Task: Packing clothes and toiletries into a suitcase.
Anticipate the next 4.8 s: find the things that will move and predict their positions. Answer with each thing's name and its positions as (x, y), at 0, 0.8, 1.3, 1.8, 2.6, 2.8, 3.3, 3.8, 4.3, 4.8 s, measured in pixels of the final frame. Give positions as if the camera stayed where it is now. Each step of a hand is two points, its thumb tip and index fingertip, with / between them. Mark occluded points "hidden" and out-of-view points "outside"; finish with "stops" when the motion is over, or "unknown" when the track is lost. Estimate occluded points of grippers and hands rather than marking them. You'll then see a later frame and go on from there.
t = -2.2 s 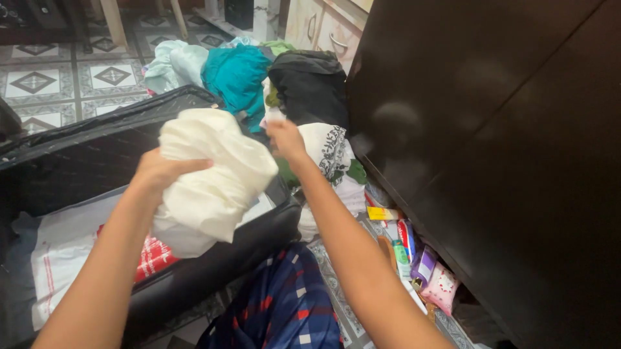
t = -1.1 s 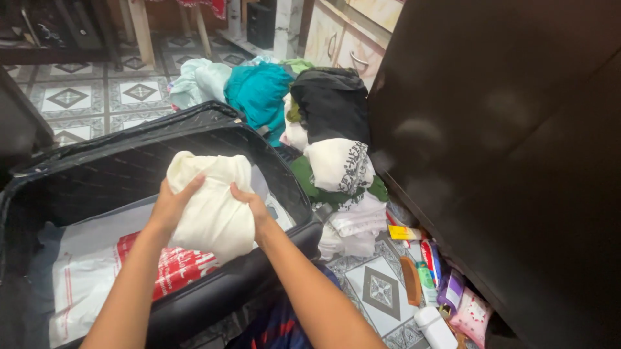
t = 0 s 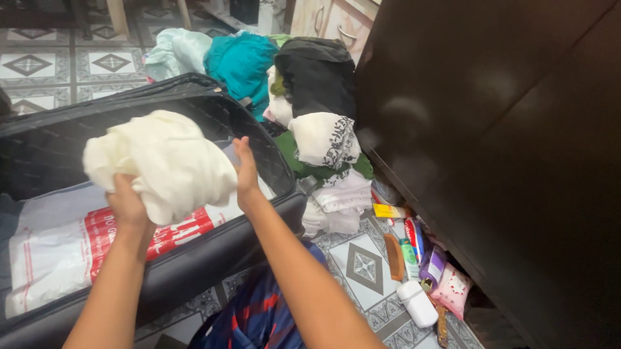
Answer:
plain cream folded garment: (163, 163) (161, 173) (173, 190) (186, 189) (201, 186) (202, 178) (195, 183) (193, 184) (201, 184) (184, 182)
left hand: (127, 171)/(138, 156) (127, 186)/(137, 169) (144, 186)/(161, 170) (186, 191)/(179, 171) (200, 183)/(174, 152) (204, 181)/(155, 152) (191, 183)/(181, 168) (179, 182)/(175, 167) (202, 204)/(188, 170) (189, 200)/(161, 165)
right hand: (244, 138)/(227, 137) (227, 148)/(217, 154) (185, 177)/(186, 174) (201, 171)/(194, 173) (211, 161)/(206, 161) (217, 153)/(212, 156) (220, 149)/(203, 160) (207, 164)/(204, 169) (215, 162)/(216, 155) (214, 158)/(225, 150)

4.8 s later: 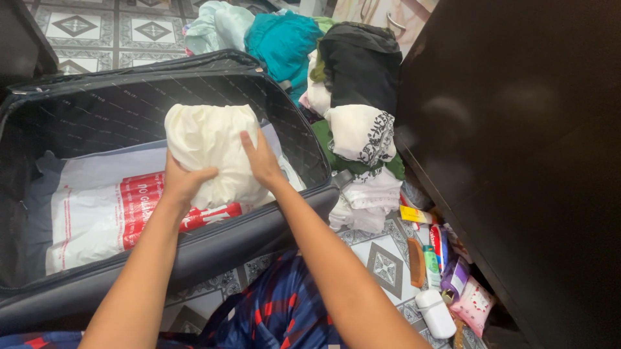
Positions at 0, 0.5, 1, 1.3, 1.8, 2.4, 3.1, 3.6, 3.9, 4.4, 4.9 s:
plain cream folded garment: (213, 153) (216, 164) (221, 160) (228, 154) (227, 154) (190, 134) (217, 149) (216, 149) (226, 150) (236, 162) (249, 158)
white cloth with black floral embroidery: (361, 133) (361, 133) (361, 133) (361, 133) (361, 133) (361, 133) (361, 133) (361, 133) (361, 133) (361, 133) (372, 124)
left hand: (218, 172)/(194, 133) (189, 140)/(194, 136) (198, 148)/(188, 130) (191, 143)/(175, 123) (234, 149)/(182, 119) (178, 141)/(171, 126) (201, 152)/(202, 137) (213, 152)/(207, 134) (216, 152)/(212, 136) (224, 163)/(222, 148) (238, 160)/(237, 142)
right hand: (245, 133)/(255, 127) (228, 150)/(227, 142) (232, 146)/(235, 135) (242, 142)/(244, 127) (241, 143)/(235, 130) (278, 129)/(275, 141) (247, 140)/(231, 139) (248, 133)/(257, 130) (287, 131)/(292, 117) (340, 164)/(360, 116) (328, 151)/(351, 115)

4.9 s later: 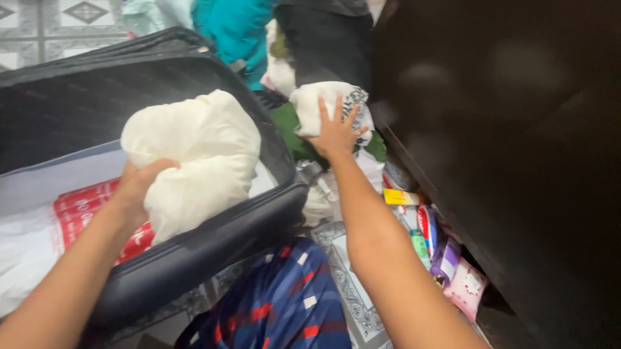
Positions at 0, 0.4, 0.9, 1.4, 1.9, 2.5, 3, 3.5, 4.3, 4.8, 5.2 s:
plain cream folded garment: (194, 158) (230, 143) (229, 140) (221, 142) (199, 155) (260, 160) hidden hidden (242, 181) hidden hidden
white cloth with black floral embroidery: (330, 111) (340, 110) (348, 105) (350, 78) (220, 101) (175, 140) (174, 134) (196, 127) (193, 122) (204, 107) (201, 112)
left hand: (176, 163)/(178, 140) (222, 143)/(218, 125) (218, 139)/(215, 127) (210, 141)/(202, 126) (191, 136)/(173, 123) (168, 120)/(178, 96) (144, 117)/(173, 86) (180, 132)/(183, 116) (164, 125)/(178, 120) (225, 130)/(198, 101) (214, 136)/(159, 105)
right hand: (298, 139)/(321, 96) (303, 139)/(315, 94) (329, 124)/(319, 99) (349, 84)/(347, 52) (253, 104)/(227, 61) (179, 163)/(174, 107) (154, 144)/(165, 89) (177, 149)/(177, 94) (237, 111)/(225, 119) (252, 114)/(245, 116) (247, 110)/(244, 110)

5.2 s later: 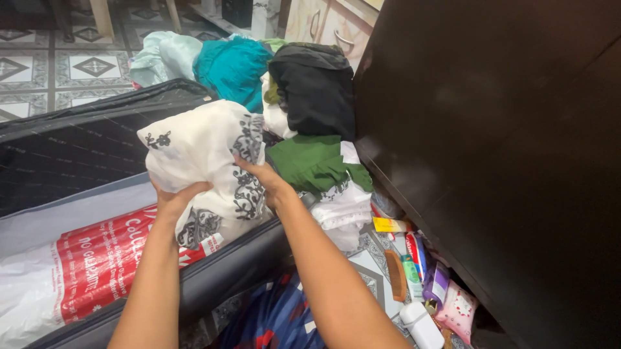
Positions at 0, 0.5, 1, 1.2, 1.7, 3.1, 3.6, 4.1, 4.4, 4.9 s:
white cloth with black floral embroidery: (206, 165) (209, 169) (207, 170) (207, 176) (200, 173) (198, 185) (203, 194) stops
left hand: (208, 182)/(155, 158) (209, 174)/(193, 160) (203, 178)/(183, 162) (199, 180)/(187, 166) (164, 176)/(135, 177) (175, 183)/(167, 167) (190, 194)/(186, 181) (185, 191)/(173, 175) (184, 190)/(173, 176) (186, 189)/(168, 174)
right hand: (237, 157)/(233, 157) (237, 168)/(234, 161) (242, 156)/(236, 162) (232, 170)/(232, 169) (237, 169)/(229, 164) (228, 179)/(225, 170) (227, 187)/(225, 175) (228, 177)/(222, 184) stops

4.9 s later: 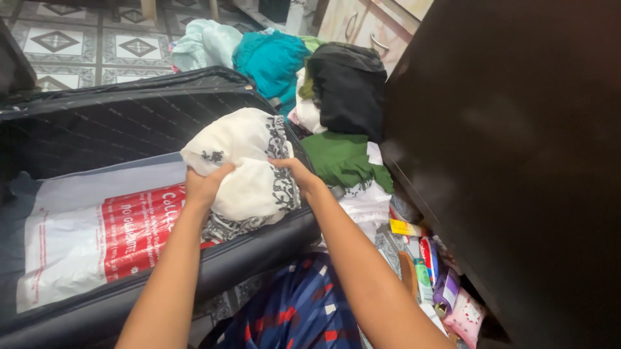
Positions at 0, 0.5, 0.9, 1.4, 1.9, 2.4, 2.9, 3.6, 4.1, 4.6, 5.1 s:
white cloth with black floral embroidery: (243, 170) (244, 170) (241, 168) (243, 169) (244, 171) (243, 171) (237, 170) (259, 160) (347, 143) (358, 148) (356, 167)
left hand: (232, 165)/(215, 150) (232, 166)/(216, 148) (230, 165)/(216, 150) (232, 165)/(219, 151) (235, 167)/(219, 152) (233, 168)/(217, 153) (228, 167)/(210, 154) (246, 156)/(239, 149) (341, 143)/(329, 130) (346, 149)/(329, 133) (352, 165)/(351, 144)
right hand: (270, 161)/(261, 168) (271, 161)/(264, 169) (267, 159)/(261, 169) (268, 160)/(263, 168) (270, 162)/(265, 169) (270, 162)/(265, 170) (264, 161)/(257, 168) (291, 150)/(286, 147) (377, 132)/(385, 133) (394, 144)/(416, 129) (357, 162)/(362, 144)

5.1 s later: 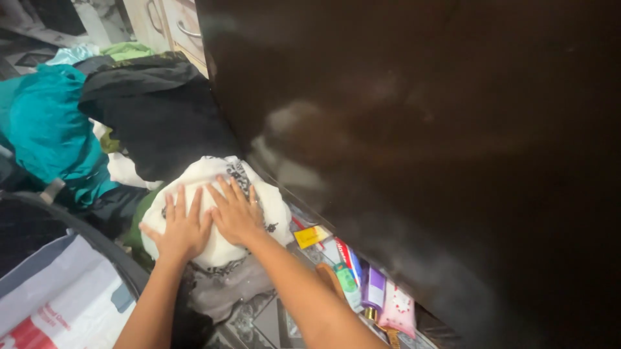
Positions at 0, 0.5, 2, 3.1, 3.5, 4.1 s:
white cloth with black floral embroidery: (215, 211) (223, 214) (227, 215) (219, 224) stops
left hand: (210, 211)/(200, 187) (213, 208)/(200, 188) (215, 212)/(207, 193) (213, 231)/(210, 206) (228, 265)/(215, 204) (228, 270)/(211, 198)
right hand: (211, 208)/(209, 183) (214, 206)/(209, 184) (215, 213)/(214, 190) (227, 238)/(225, 201) (229, 269)/(222, 203) (232, 267)/(221, 195)

